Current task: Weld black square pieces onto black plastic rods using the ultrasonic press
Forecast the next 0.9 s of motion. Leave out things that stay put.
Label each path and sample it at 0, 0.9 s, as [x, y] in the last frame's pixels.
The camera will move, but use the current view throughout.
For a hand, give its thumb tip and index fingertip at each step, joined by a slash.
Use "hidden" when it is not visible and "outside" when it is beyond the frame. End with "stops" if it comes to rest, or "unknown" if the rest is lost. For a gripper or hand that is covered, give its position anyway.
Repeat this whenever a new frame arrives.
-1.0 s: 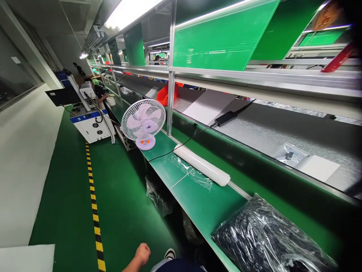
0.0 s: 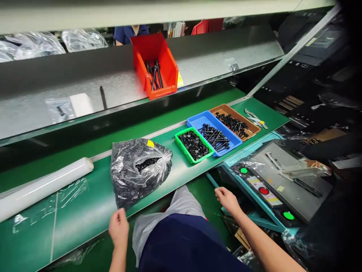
left hand: [122, 210]/[123, 211] [111, 211]/[111, 210]

